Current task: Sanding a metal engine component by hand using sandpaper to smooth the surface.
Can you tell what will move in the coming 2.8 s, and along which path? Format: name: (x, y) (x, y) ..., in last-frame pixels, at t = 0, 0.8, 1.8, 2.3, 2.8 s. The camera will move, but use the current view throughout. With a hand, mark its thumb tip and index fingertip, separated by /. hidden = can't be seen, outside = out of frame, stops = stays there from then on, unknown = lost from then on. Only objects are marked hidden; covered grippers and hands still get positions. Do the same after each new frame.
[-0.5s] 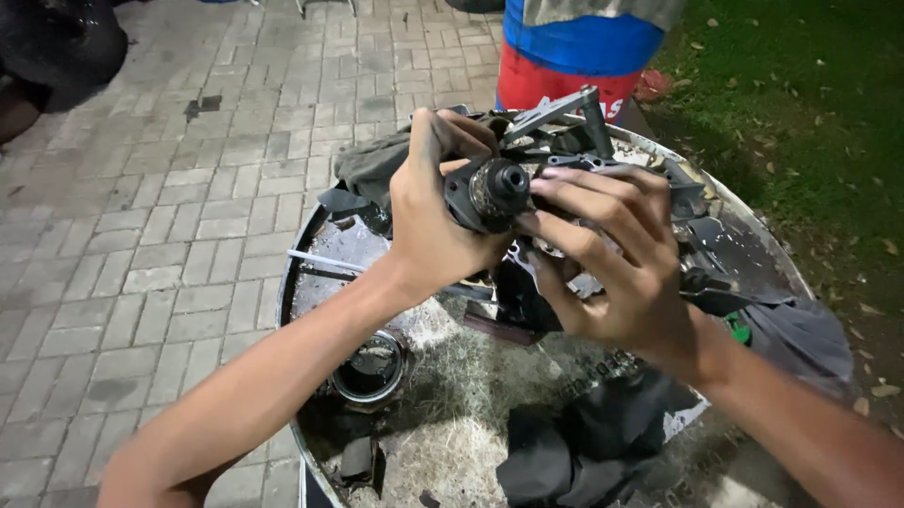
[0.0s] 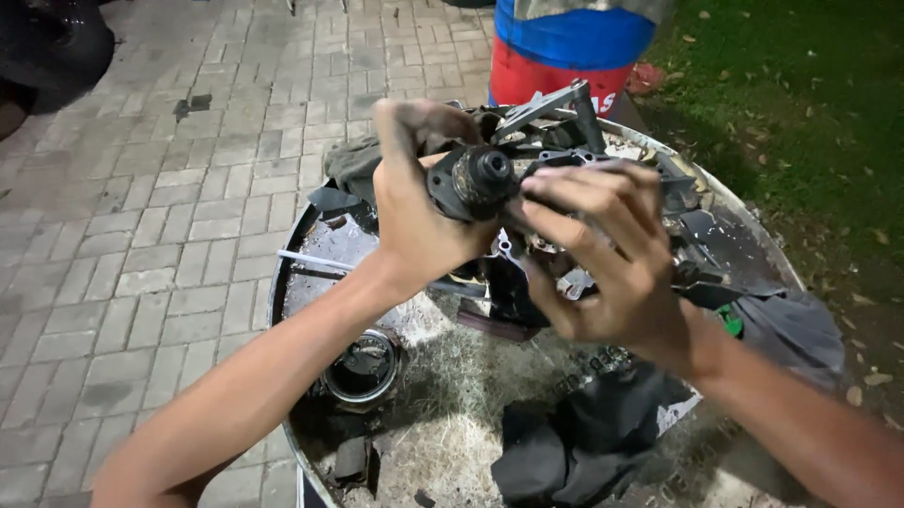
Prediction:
left hand: (493, 187)/(442, 131) (488, 189)/(434, 137) (492, 189)/(445, 142) (490, 203)/(504, 152) (494, 197)/(486, 130)
right hand: (516, 260)/(523, 213) (512, 258)/(502, 229) (501, 268)/(506, 242) (512, 266)/(516, 237) (517, 258)/(523, 215)

